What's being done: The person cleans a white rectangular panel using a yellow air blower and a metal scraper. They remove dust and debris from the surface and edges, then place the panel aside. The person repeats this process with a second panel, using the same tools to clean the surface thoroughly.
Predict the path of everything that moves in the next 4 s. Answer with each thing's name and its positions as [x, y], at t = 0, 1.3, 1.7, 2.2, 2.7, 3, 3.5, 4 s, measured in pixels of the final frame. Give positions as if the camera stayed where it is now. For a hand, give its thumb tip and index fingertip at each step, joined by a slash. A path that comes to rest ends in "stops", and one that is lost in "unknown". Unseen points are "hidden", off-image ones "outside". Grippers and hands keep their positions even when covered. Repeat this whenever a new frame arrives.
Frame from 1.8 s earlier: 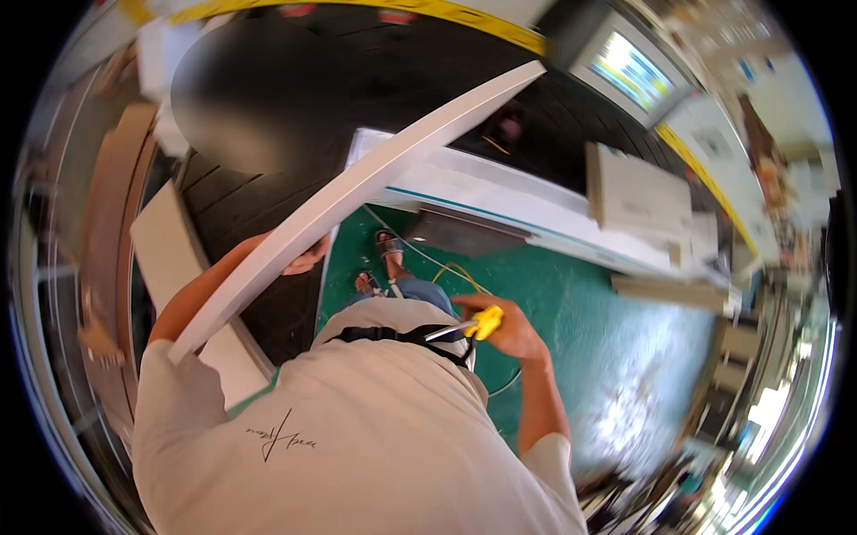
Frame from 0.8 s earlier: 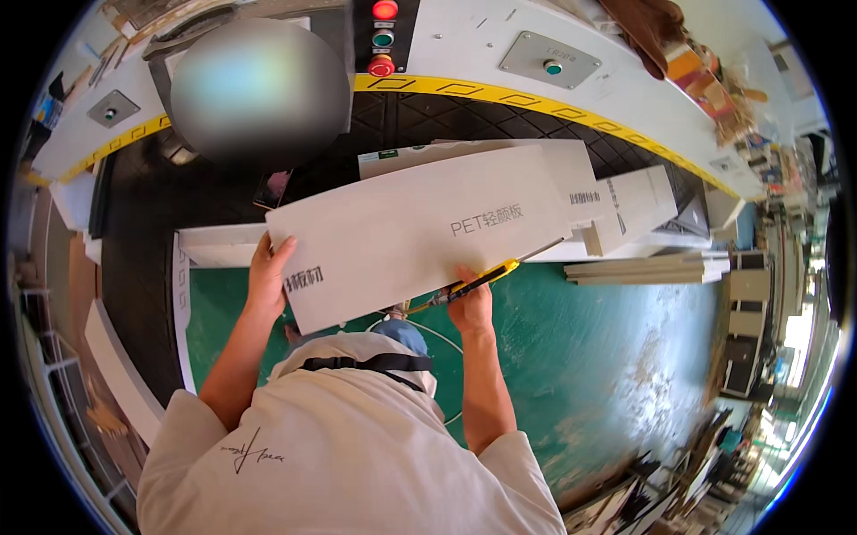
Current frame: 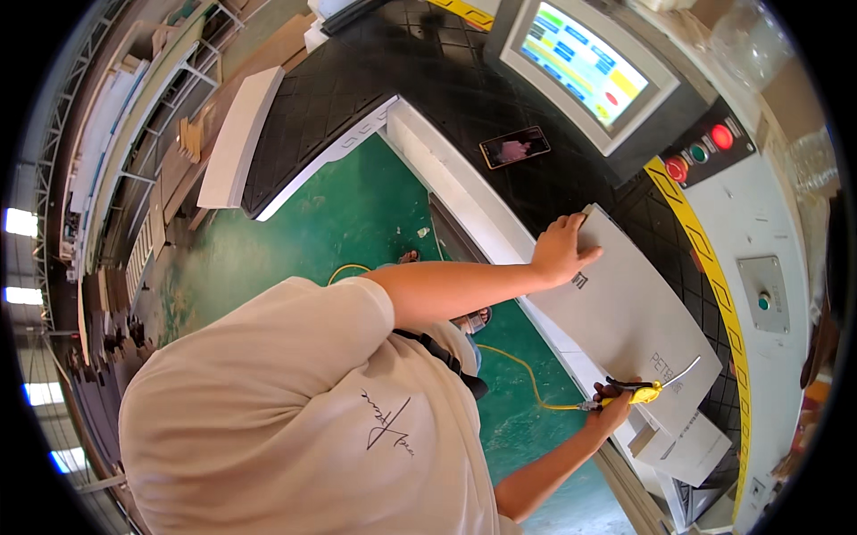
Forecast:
white panel with PET lettering: [637, 314] [585, 260] stops
white panel with small sticker: [237, 138] [246, 134] [287, 104] [357, 87] [376, 95] stops
yellow air blower gun: [636, 395] [277, 148] [316, 139] [367, 128] [415, 179] [377, 178] [360, 137] [390, 151]
left hand: [600, 250]/[580, 210] [244, 135]/[235, 132] [279, 114]/[281, 105] [300, 134]/[306, 137] [310, 133]/[306, 140] [314, 112]/[310, 107] [318, 110]/[316, 99] [319, 112]/[316, 100]
right hand: [631, 382]/[632, 373] [265, 146]/[274, 158] [296, 149]/[305, 150] [350, 134]/[355, 138] [398, 181]/[400, 192] [389, 179]/[373, 182] [364, 138]/[365, 149] [381, 159]/[388, 168]

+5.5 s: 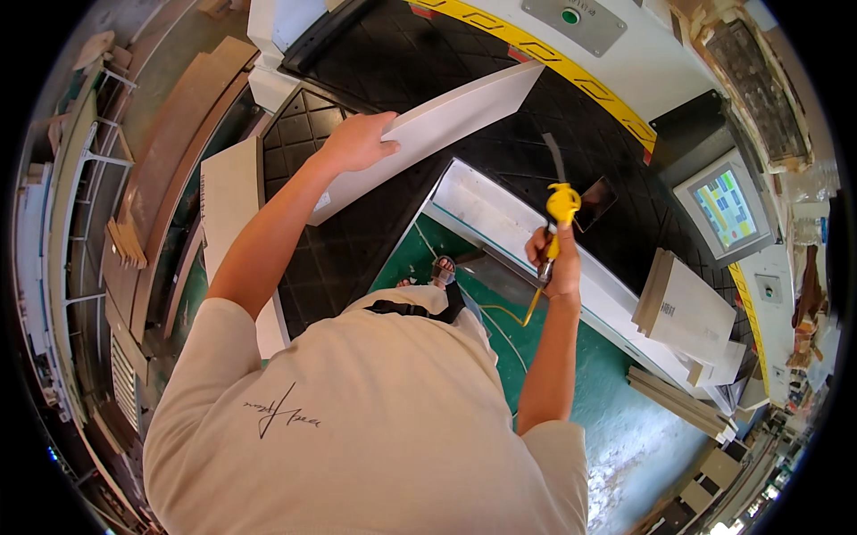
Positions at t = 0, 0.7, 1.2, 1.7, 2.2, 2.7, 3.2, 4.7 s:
white panel with small sticker: [426, 131] [418, 139] [437, 182] [421, 176] [424, 178] [424, 178] [424, 178] [410, 150]
yellow air blower gun: [560, 214] [591, 294] [578, 342] [458, 214] [287, 260] [287, 263] [285, 290] [286, 283]
small metal scraper blade: hidden hidden hidden hidden hidden hidden [552, 125] [519, 154]
left hand: [397, 144]/[394, 118] [387, 158]/[406, 127] [425, 237]/[452, 207] [411, 257]/[414, 225] [328, 252]/[330, 243] [324, 263]/[326, 266] [334, 295]/[331, 312] [390, 128]/[391, 103]
right hand: [563, 217]/[543, 231] [591, 305]/[573, 302] [579, 354]/[573, 352] [454, 236]/[451, 215] [640, 38]/[656, 22] [560, 89]/[565, 86] [548, 123]/[549, 125] [530, 149]/[523, 147]

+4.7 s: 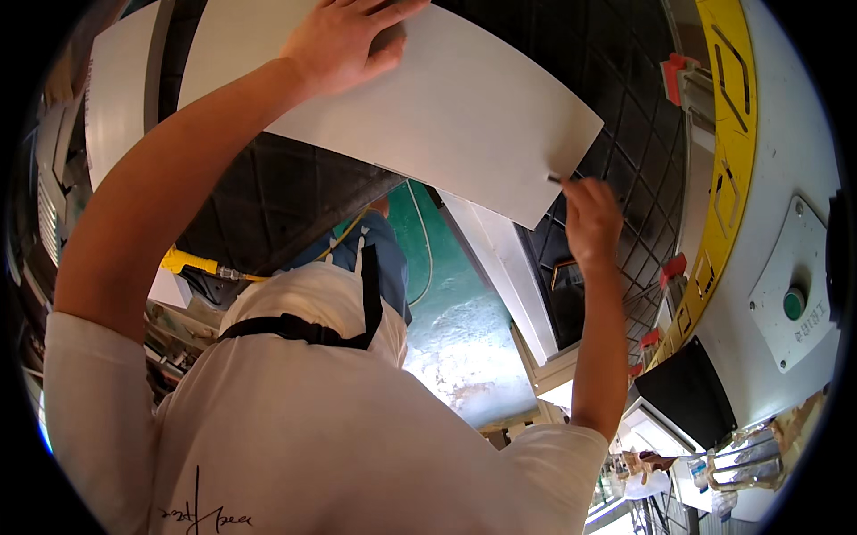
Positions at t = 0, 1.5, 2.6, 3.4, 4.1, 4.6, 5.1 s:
white panel with small sticker: [408, 96] [403, 104] [397, 121] [395, 116] [413, 114] [419, 105] [437, 115]
small metal scraper blade: [557, 181] [548, 229] [590, 99] [598, 118] hidden hidden [262, 35]
left hand: [396, 39]/outside [403, 42]/[426, 5] [361, 194]/[375, 152] [369, 194]/[382, 151] [413, 202]/[425, 158] [425, 202]/[438, 158] [433, 199]/[446, 158]
right hand: [574, 187]/[569, 178] [545, 238]/[547, 232] [585, 111]/[591, 108] [597, 117]/[601, 114] [548, 84]/[549, 83] [575, 103]/[579, 104] [277, 20]/[285, 19]

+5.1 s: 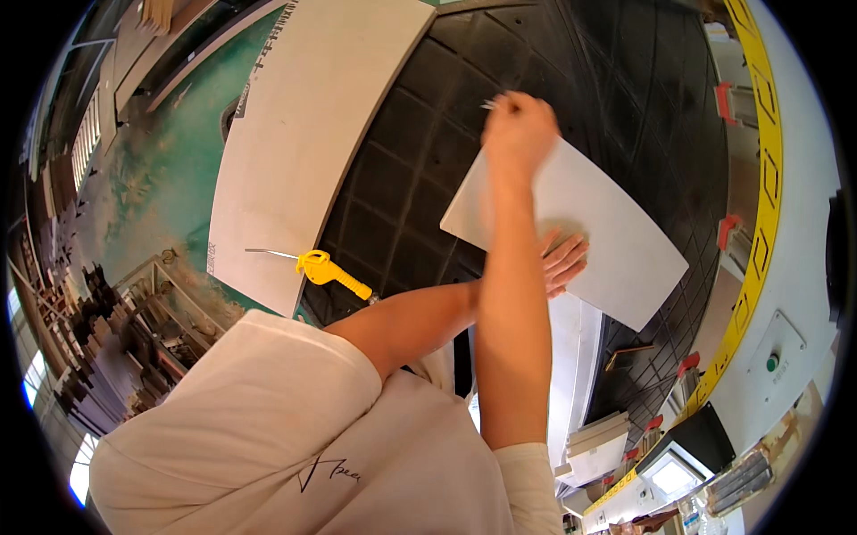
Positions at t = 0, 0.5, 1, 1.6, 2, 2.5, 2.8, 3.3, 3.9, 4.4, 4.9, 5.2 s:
white panel with small sticker: [576, 221] [579, 212] [557, 210] [568, 225] [585, 231] [587, 221] [585, 197] [584, 196] [586, 202] stops
small metal scraper blade: [490, 104] [474, 102] [508, 107] [512, 125] [473, 178] [589, 275] [605, 258] [606, 236] [649, 271] [646, 260] [661, 290] [665, 289]
left hand: [561, 284]/[584, 258] [565, 284]/[584, 255] [567, 286]/[581, 257] [555, 283]/[573, 263] [552, 275]/[571, 253] [563, 154]/[576, 134] [556, 123]/[553, 106] [550, 116]/[544, 102] [553, 121]/[547, 109] [553, 118]/[546, 106] [556, 122]/[551, 113] [559, 121]/[554, 112]
right hand: [512, 102]/[514, 103] [487, 97]/[493, 94] [509, 107]/[505, 102] [500, 145]/[496, 141] [480, 206]/[482, 199] [587, 285]/[585, 274] [600, 270]/[597, 259] [598, 253]/[603, 253] [644, 286]/[647, 286] [646, 279]/[645, 281] [659, 301]/[662, 297] [658, 299]/[660, 295]

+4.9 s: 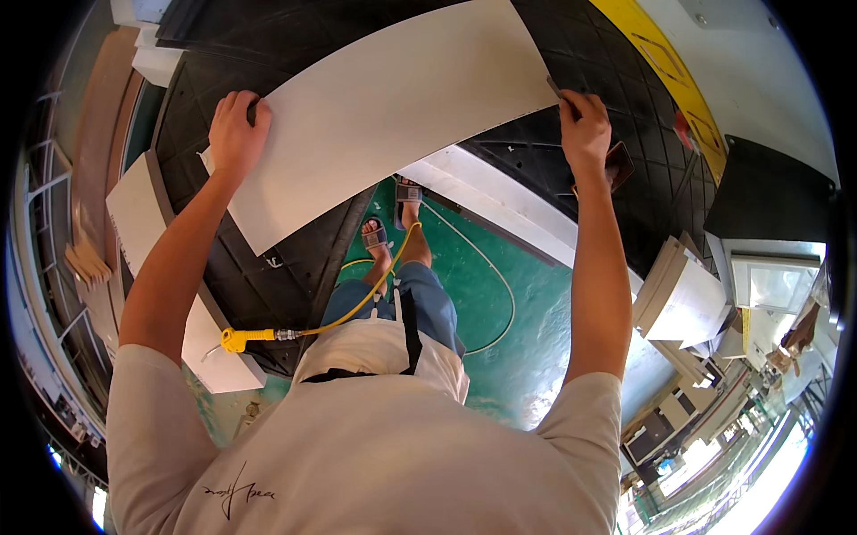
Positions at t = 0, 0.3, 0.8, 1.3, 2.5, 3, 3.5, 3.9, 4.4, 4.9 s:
white panel with small sticker: [378, 110] [371, 112] [372, 113] [359, 119] [343, 125] [371, 110] [380, 100] [389, 93] [437, 87] [377, 97]
small metal scraper blade: [554, 88] [555, 83] [562, 87] [412, 126] [271, 218] [288, 193] [563, 96] [441, 197] [457, 215] [458, 145]
left hand: [262, 101]/[257, 100] [264, 98]/[258, 97] [267, 97]/[260, 97] [269, 95]/[261, 93] [275, 91]/[270, 89] [270, 93]/[264, 92] [276, 100]/[273, 82] [404, 150]/[426, 95] [354, 107]/[361, 70] [353, 44]/[352, 27]
right hand: [564, 99]/[565, 93] [558, 99]/[557, 93] [554, 101]/[556, 97] [425, 152]/[422, 147] [285, 237]/[281, 232] [306, 205]/[307, 203] [573, 95]/[575, 94] [444, 212]/[450, 202] [466, 223]/[470, 216] [468, 154]/[473, 149]

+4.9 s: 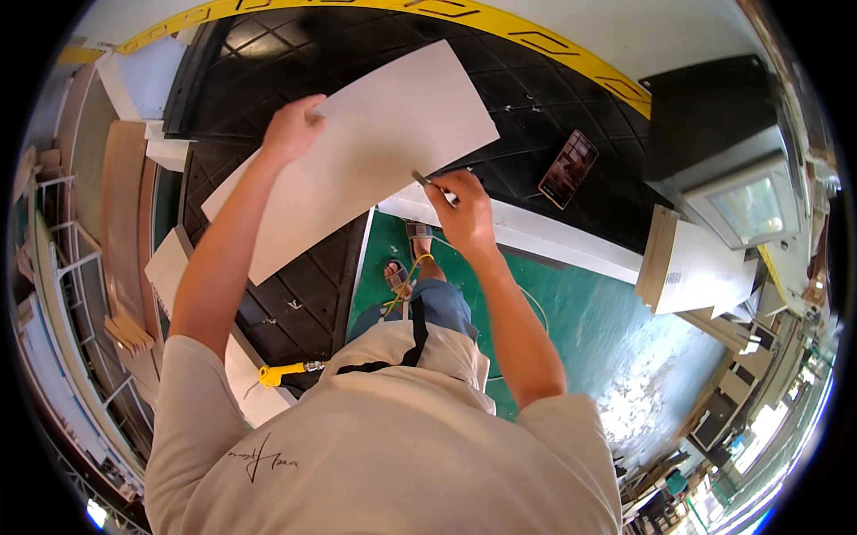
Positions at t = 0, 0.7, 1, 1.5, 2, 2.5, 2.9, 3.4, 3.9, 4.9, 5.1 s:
white panel with small sticker: [354, 154] [345, 169] [319, 177] [328, 167] [326, 182] [328, 174] [343, 168] [348, 164] [351, 163] [345, 165] [339, 167]
small metal scraper blade: [422, 179] [457, 45] [368, 79] [228, 172] [233, 208] [265, 190] [488, 45] [447, 55] [472, 148] [501, 122] [419, 160]
left hand: [323, 115]/[319, 100] [357, 260]/[344, 231] [368, 255]/[352, 223] [381, 251]/[370, 216] [385, 250]/[365, 215] [372, 246]/[358, 219] [291, 188]/[284, 157] [284, 185]/[277, 151] [285, 183]/[279, 150] stops
right hand: [432, 185]/[436, 179] [458, 46]/[464, 42] [439, 55]/[449, 52] [229, 176]/[233, 170] [236, 210]/[235, 209] [273, 199]/[273, 195] [487, 50]/[494, 48] [462, 52]/[452, 50] [484, 154]/[477, 147] [505, 133]/[500, 127] [429, 174]/[417, 164]

